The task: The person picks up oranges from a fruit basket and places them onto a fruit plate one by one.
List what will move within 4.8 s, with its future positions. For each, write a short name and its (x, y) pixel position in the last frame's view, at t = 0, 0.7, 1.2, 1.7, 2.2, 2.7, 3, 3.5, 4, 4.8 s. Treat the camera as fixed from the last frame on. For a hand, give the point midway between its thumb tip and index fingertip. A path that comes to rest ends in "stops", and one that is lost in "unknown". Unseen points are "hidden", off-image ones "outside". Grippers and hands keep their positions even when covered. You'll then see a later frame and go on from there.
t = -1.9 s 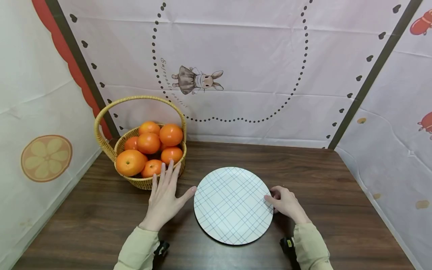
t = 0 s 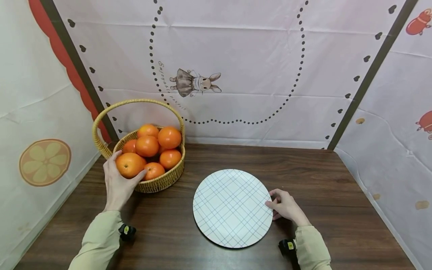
orange: (130, 165) (142, 163) (165, 165) (177, 168) (186, 169) (197, 172) (201, 174) (209, 176) (216, 178) (219, 178)
left hand: (126, 160) (138, 158) (161, 162) (171, 163) (180, 165) (190, 168) (194, 170) (201, 173) (208, 175) (211, 175)

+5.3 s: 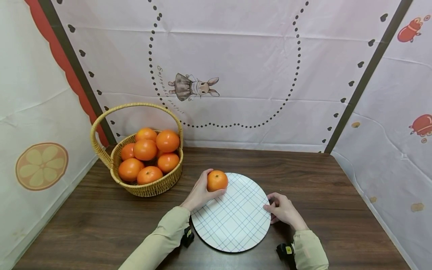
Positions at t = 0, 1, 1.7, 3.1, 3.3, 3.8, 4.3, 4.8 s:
orange: (168, 141) (168, 141) (168, 141) (168, 141) (168, 142) (168, 141) (168, 144) (177, 156)
left hand: (210, 178) (209, 179) (207, 178) (163, 141) (164, 140) (165, 140) (162, 141) (174, 155)

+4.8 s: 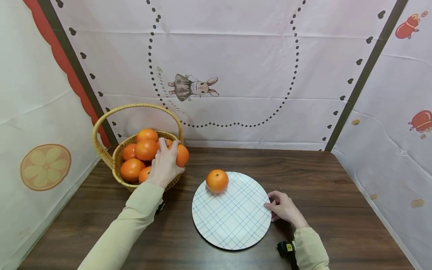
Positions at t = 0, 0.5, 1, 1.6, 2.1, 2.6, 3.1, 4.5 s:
orange: (177, 155) (185, 173) (190, 187) (194, 188) (200, 193) (203, 194) (203, 195) (205, 198)
left hand: (174, 155) (179, 172) (185, 186) (191, 186) (200, 192) (198, 191) (198, 192) (200, 195)

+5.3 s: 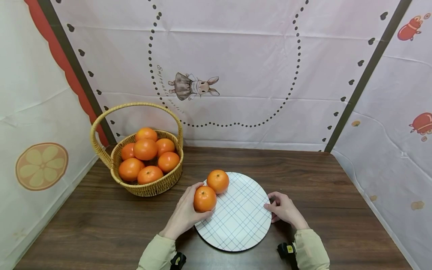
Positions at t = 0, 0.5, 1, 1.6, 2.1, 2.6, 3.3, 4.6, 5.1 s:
left hand: (200, 196) (201, 195) (177, 173) (152, 154) (145, 146) (144, 146) (146, 146) (145, 146) (149, 146)

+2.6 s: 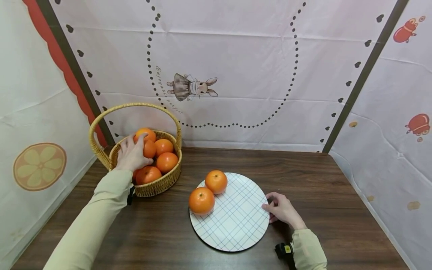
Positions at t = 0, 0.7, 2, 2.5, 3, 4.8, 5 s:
orange: (144, 149) (145, 149) (147, 150) (151, 149) (157, 153) (183, 185) (187, 186)
left hand: (143, 146) (145, 146) (144, 147) (147, 146) (152, 152) (180, 178) (184, 181)

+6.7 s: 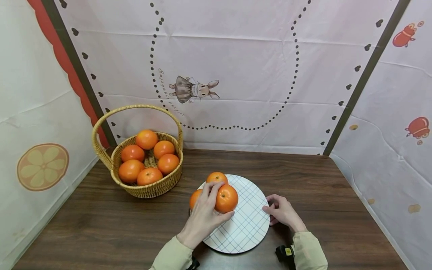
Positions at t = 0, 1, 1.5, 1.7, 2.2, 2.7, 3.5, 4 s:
orange: (225, 198) (229, 203) (229, 205) (229, 206) (229, 208) (229, 208) (229, 205) (229, 203)
left hand: (220, 197) (223, 202) (224, 204) (224, 205) (225, 206) (224, 207) (224, 204) (225, 201)

